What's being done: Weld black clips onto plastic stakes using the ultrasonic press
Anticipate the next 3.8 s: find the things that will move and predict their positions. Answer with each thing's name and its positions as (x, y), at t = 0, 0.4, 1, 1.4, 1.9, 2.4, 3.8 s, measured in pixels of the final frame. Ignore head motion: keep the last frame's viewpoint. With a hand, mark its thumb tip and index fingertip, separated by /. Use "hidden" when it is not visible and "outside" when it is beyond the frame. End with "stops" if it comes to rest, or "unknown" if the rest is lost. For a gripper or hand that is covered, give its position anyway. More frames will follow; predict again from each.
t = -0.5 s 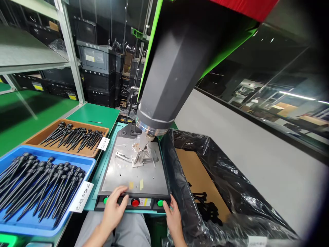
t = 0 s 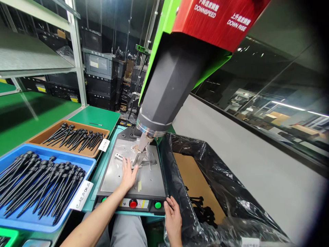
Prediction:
black plastic stake: (137, 157) (137, 157) (140, 155) (139, 154) (146, 160) (143, 180) (16, 180)
left hand: (137, 166)/(129, 157) (138, 156)/(135, 153) (135, 148)/(135, 148) (136, 147)/(136, 147) (138, 152)/(138, 153) (138, 170)/(137, 170) (23, 177)/(23, 175)
right hand: (167, 203)/(170, 198) (160, 192)/(161, 187) (141, 154)/(142, 147) (141, 149)/(139, 148) (146, 159)/(146, 156) (147, 177)/(146, 173) (124, 198)/(123, 193)

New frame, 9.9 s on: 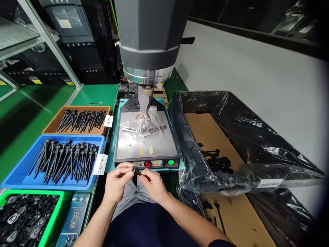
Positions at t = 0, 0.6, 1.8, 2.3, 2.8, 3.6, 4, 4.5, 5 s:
black plastic stake: (138, 174) (138, 173) (151, 173) (162, 143) (160, 133) (159, 133) (155, 140) (147, 125) (145, 123)
small black clip: (135, 169) (135, 168) (148, 161) (165, 134) (168, 122) (162, 131) (156, 138) (149, 123) (146, 116)
clear plastic film: (143, 123) (143, 123) (143, 123) (143, 123) (143, 123) (139, 121) (141, 121) (137, 119) (138, 117)
left hand: (132, 173)/(131, 169) (132, 172)/(131, 169) (145, 166)/(147, 160) (155, 151)/(158, 142) unknown
right hand: (139, 176)/(140, 181) (139, 176)/(142, 181) (151, 165)/(144, 162) (160, 133)/(160, 135) (163, 118)/(160, 118) (156, 129)/(156, 123) (150, 137)/(151, 130) (148, 125)/(148, 119) (144, 118)/(145, 113)

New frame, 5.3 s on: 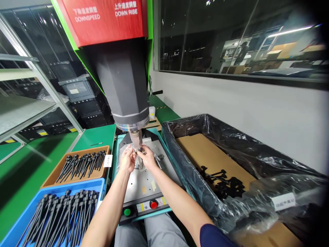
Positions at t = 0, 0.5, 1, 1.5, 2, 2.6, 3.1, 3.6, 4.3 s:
clear plastic film: (135, 153) (136, 154) (138, 156) (140, 157) (140, 157) (141, 157) (142, 158) (144, 157) (144, 157)
left hand: (133, 148)/(130, 145) (135, 150)/(131, 148) (135, 154)/(130, 150) (135, 155)/(131, 154) (136, 156)/(132, 156) (135, 157)/(132, 158) (133, 164)/(134, 165) (123, 205)/(115, 199) (125, 211)/(117, 201)
right hand: (138, 151)/(138, 146) (141, 152)/(140, 148) (149, 152)/(149, 155) (149, 154)/(147, 158) (149, 156)/(148, 159) (149, 156)/(148, 160) (150, 162)/(148, 165) (178, 192)/(181, 186) (180, 198)/(185, 187)

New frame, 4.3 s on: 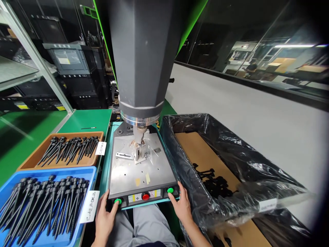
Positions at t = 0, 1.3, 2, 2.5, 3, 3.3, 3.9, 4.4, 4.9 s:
black plastic stake: (138, 151) (138, 151) (140, 146) (150, 155) (148, 176) (141, 181) (65, 213) (39, 214) hidden
small black clip: hidden hidden (141, 143) (150, 154) (149, 177) (143, 180) hidden hidden hidden
clear plastic film: (141, 149) hidden (129, 148) (136, 151) stops
right hand: (171, 191)/(178, 181) (142, 156)/(142, 149) (138, 144)/(137, 139) (148, 157)/(149, 151) (145, 181)/(146, 171) (139, 186)/(140, 175) (135, 190)/(132, 187) (142, 196)/(139, 192) (145, 171)/(143, 170)

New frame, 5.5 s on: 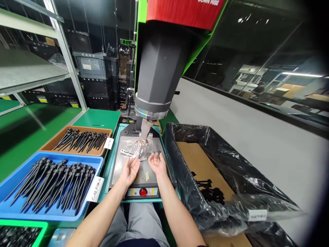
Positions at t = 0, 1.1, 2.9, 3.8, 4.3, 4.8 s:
clear plastic film: (141, 148) (141, 155) hidden (150, 143) (145, 142) (144, 151)
left hand: (130, 157)/(133, 158) (120, 165)/(112, 156) (140, 183)/(135, 173) (135, 140)/(132, 142) (136, 143)/(132, 137) (133, 143)/(128, 137)
right hand: (159, 151)/(158, 154) (167, 161)/(171, 161) unknown

